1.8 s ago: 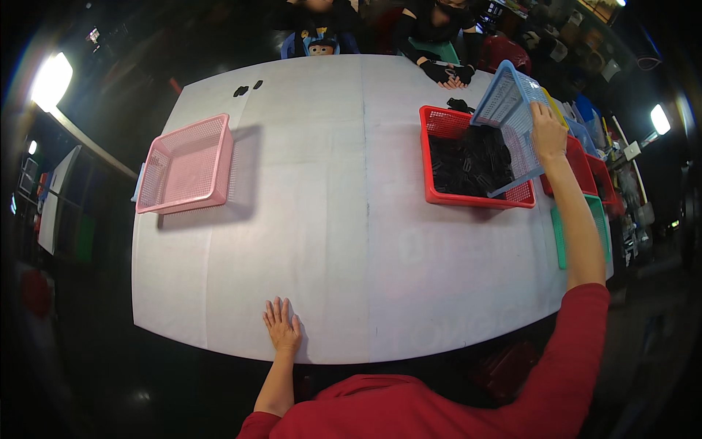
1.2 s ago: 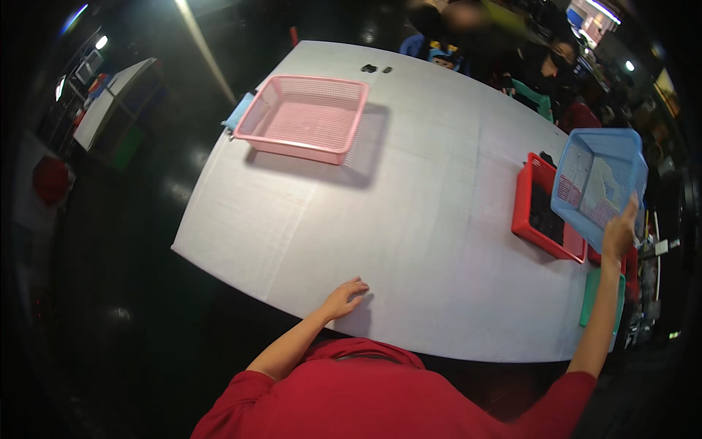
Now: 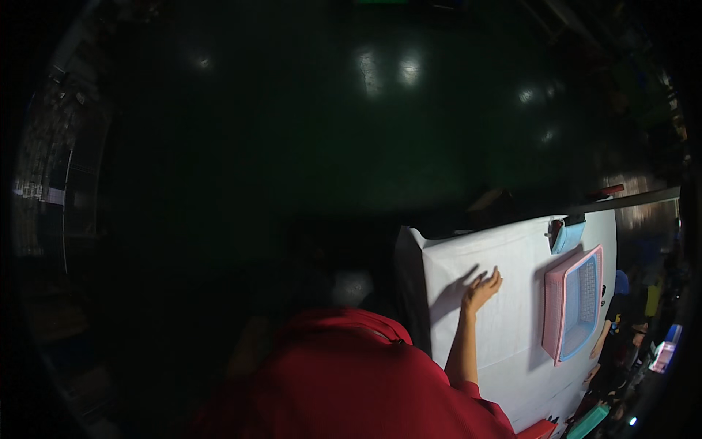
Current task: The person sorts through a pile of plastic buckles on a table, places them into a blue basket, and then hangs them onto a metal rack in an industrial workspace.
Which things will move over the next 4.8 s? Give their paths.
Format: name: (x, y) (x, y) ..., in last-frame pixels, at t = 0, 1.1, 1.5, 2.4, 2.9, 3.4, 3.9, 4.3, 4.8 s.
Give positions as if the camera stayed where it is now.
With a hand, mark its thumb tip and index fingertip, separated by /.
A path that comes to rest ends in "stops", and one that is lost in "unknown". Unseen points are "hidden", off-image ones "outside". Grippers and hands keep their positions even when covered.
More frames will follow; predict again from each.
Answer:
left hand: (264, 316)/(265, 318) (381, 56)/(377, 58) (519, 33)/(521, 36) (582, 68)/(581, 70) (563, 69)/(560, 69) (605, 87)/(605, 89) (611, 83)/(611, 84) (614, 75)/(614, 76) (611, 64)/(610, 64)
right hand: (481, 275)/(497, 265) (499, 115)/(498, 118) (524, 145)/(523, 147) (576, 124)/(573, 125) (612, 121)/(610, 122) (610, 123)/(609, 124) (622, 119)/(622, 120) (617, 99)/(616, 100) (615, 98)/(615, 100)

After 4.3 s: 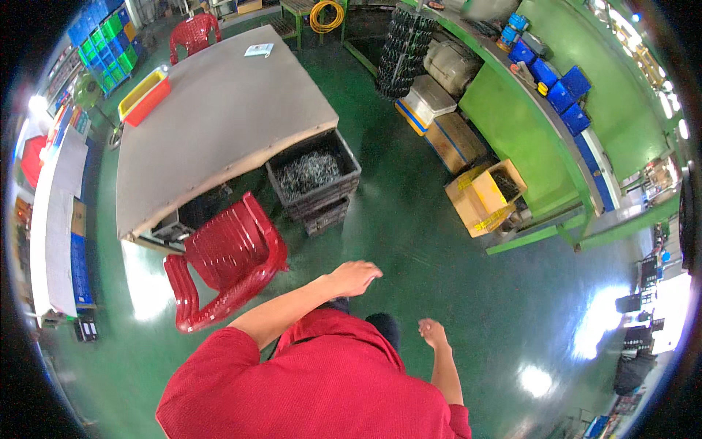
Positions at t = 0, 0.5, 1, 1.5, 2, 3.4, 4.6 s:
light blue folded cloth pad: (259, 50) (259, 50) (259, 50) (259, 50) (259, 53) (274, 112) (276, 115)
left hand: (370, 280)/(378, 276) (413, 142)/(416, 140) (346, 91)/(346, 92) (263, 69)/(260, 76) (259, 62)/(260, 64) (297, 118)/(300, 124) (282, 122)/(281, 130)
right hand: (423, 326)/(421, 323) (467, 240)/(470, 245) (430, 14)/(426, 14) (349, 35)/(346, 39) (346, 29)/(343, 30) outside outside

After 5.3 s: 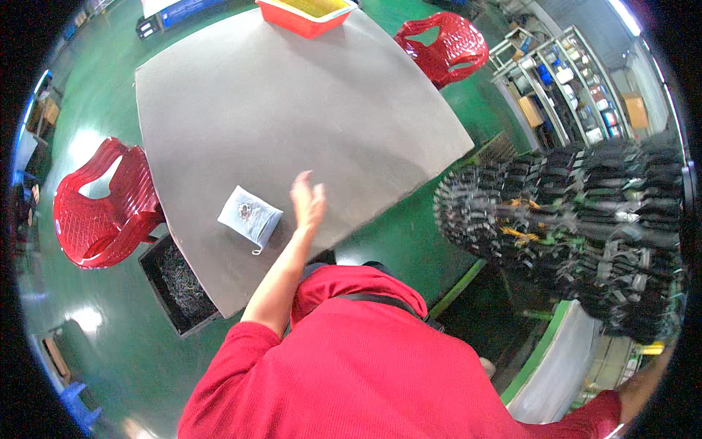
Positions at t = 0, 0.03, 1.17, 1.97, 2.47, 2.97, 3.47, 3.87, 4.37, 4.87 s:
round metal hanging rack with buckles: (565, 225) (567, 221) (246, 86) (208, 120) outside (299, 22) hidden hidden hidden hidden
chain of black buckles on hooks: hidden hidden hidden hidden hidden hidden hidden outside (329, 7) (319, 25)
left hand: (319, 185)/(308, 171) (336, 179)/(329, 168) (231, 251)/(243, 225) unknown

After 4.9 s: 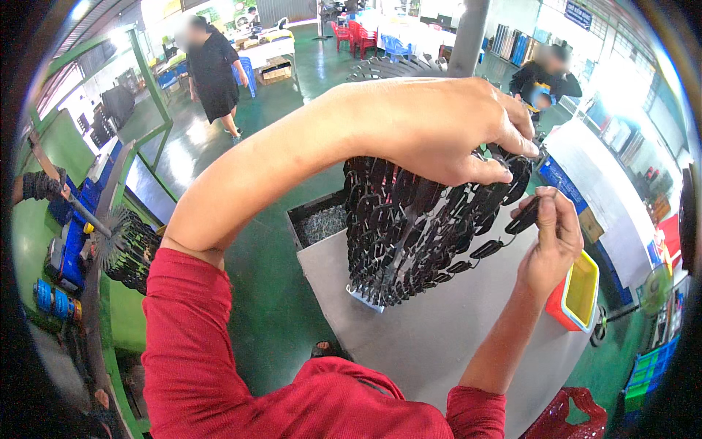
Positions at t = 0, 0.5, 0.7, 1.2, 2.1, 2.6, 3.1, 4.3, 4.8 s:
round metal hanging rack with buckles: (422, 198) (443, 209) (455, 207) (453, 207) (455, 203) (473, 208) (465, 212) (451, 234) (468, 206)
chain of black buckles on hooks: (483, 251) (491, 271) (515, 269) (548, 313) (548, 313) hidden hidden hidden hidden
chain of black buckles on hooks: hidden hidden hidden (497, 220) (491, 249) (518, 276) hidden hidden hidden
chain of black buckles on hooks: hidden hidden hidden hidden hidden hidden (506, 225) (489, 266) (511, 280)
left hand: (502, 178)/(528, 153) (502, 157)/(524, 120) (497, 157)/(535, 119) (511, 167)/(531, 135) (501, 145)/(531, 129) (493, 146)/(531, 129) (501, 156)/(543, 137) (517, 141)/(544, 139) (486, 122)/(540, 133)
right hand: (540, 196)/(535, 187) (557, 210)/(551, 205) (562, 217)/(568, 211) (511, 173)/(523, 159) (540, 181)/(527, 181) (552, 228)/(555, 225) (524, 179)/(533, 168) (559, 195)/(545, 189) (551, 240)/(558, 234)

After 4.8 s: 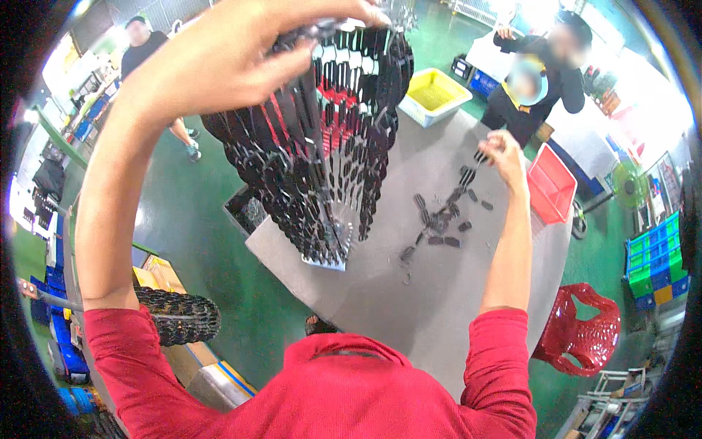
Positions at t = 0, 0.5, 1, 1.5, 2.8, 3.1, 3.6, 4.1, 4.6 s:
round metal hanging rack with buckles: (316, 137) (302, 154) (292, 159) (325, 152) (321, 147) (311, 165) (314, 138) (314, 131) (305, 132)
chain of black buckles on hooks: hidden (382, 160) (377, 176) (435, 193) hidden hidden hidden hidden hidden
chain of black buckles on hooks: hidden hidden hidden hidden (392, 161) (398, 178) (453, 207) hidden hidden
left hand: (302, 38)/(381, 21) (366, 67)/(405, 44) (373, 78)/(418, 57) (366, 45)/(427, 36) (367, 30)/(418, 23) (346, 44)/(380, 41) (329, 27)/(382, 12) (349, 48)/(405, 18) (338, 25)/(396, 12)
right hand: (483, 145)/(490, 137) (399, 86)/(410, 70) (428, 78)/(416, 80) (496, 94)/(486, 95) (404, 69)/(398, 65) (448, 76)/(435, 77) (481, 147)/(492, 136) (380, 67)/(395, 56) (384, 59)/(376, 57)

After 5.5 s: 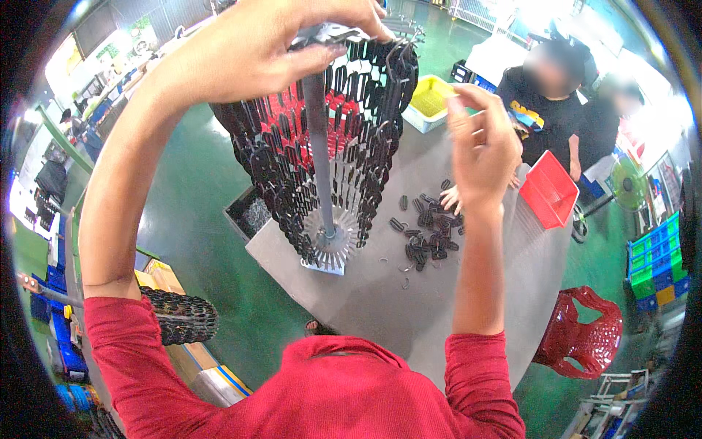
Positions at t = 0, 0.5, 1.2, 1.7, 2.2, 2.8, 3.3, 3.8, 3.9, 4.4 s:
round metal hanging rack with buckles: (318, 143) (319, 136) (310, 133) (316, 135) (313, 141) (291, 141) (286, 156) (303, 154) (305, 145) (348, 163)
chain of black buckles on hooks: hidden (380, 150) (437, 180) hidden hidden hidden hidden hidden hidden hidden
chain of black buckles on hooks: hidden hidden hidden hidden (380, 155) (452, 198) hidden hidden hidden hidden
chain of black buckles on hooks: hidden hidden hidden hidden hidden hidden hidden (380, 165) (382, 165) (425, 193)
left hand: (337, 43)/(395, 28) (354, 56)/(397, 34) (335, 53)/(389, 35) (342, 60)/(396, 23) (345, 44)/(395, 31) (305, 49)/(372, 28) (298, 84)/(370, 19) (319, 54)/(391, 37) (316, 49)/(396, 33) (363, 55)/(430, 51)
right hand: (450, 103)/(463, 85) (386, 74)/(396, 72) (473, 104)/(465, 103) (483, 123)/(492, 110) (377, 69)/(385, 65) (497, 117)/(493, 114) (394, 100)/(411, 73) (377, 77)/(380, 72) (383, 75)/(377, 72) (474, 90)/(467, 87)

